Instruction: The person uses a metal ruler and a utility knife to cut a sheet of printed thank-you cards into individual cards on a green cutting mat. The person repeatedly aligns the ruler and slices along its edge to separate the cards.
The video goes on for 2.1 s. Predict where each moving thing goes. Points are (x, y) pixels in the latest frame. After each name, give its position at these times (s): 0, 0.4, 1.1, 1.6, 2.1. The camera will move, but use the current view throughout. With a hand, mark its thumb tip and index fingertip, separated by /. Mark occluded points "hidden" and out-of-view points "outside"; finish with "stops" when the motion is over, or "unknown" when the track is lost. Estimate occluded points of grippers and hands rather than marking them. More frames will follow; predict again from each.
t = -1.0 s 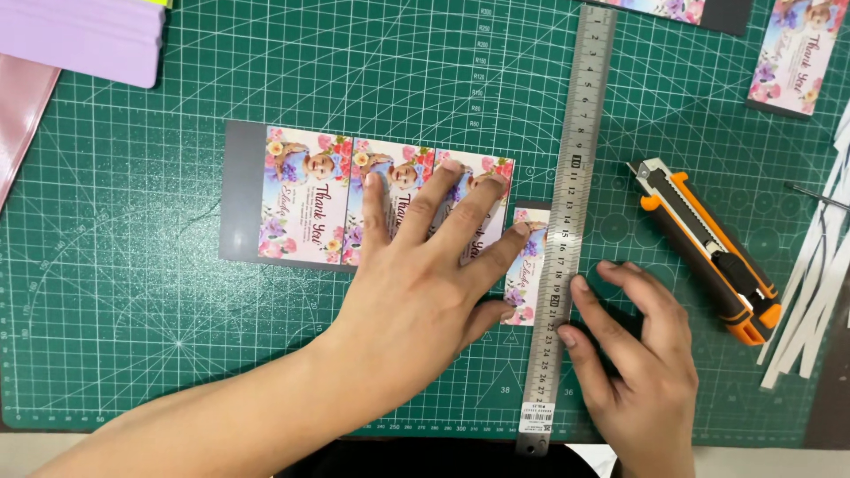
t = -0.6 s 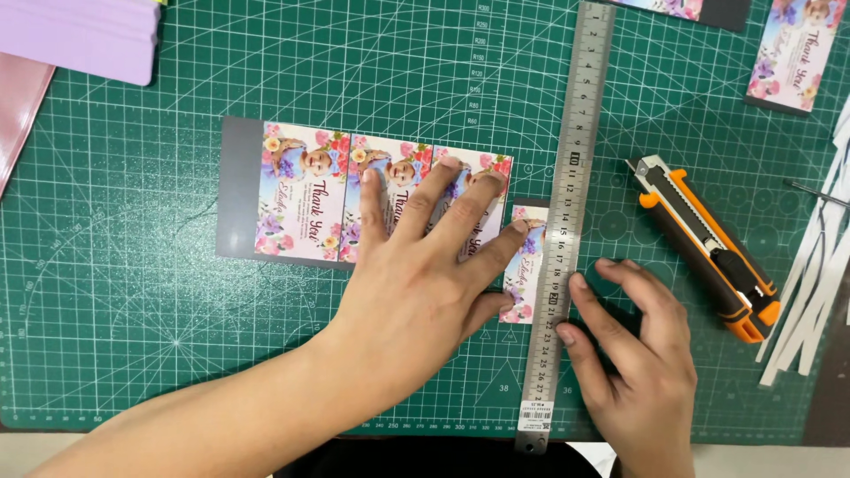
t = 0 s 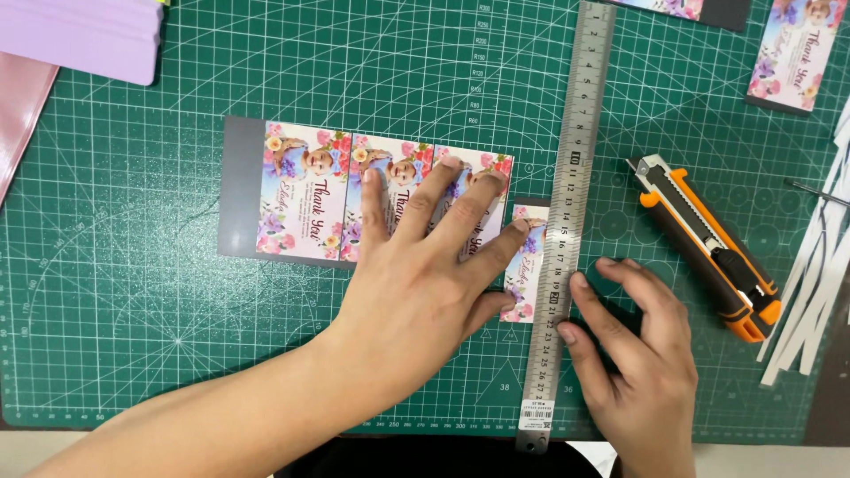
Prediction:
left hand: (504, 307)/(521, 230) (503, 306)/(521, 228) (506, 306)/(522, 230) (507, 307)/(522, 231) (534, 306)/(551, 265)

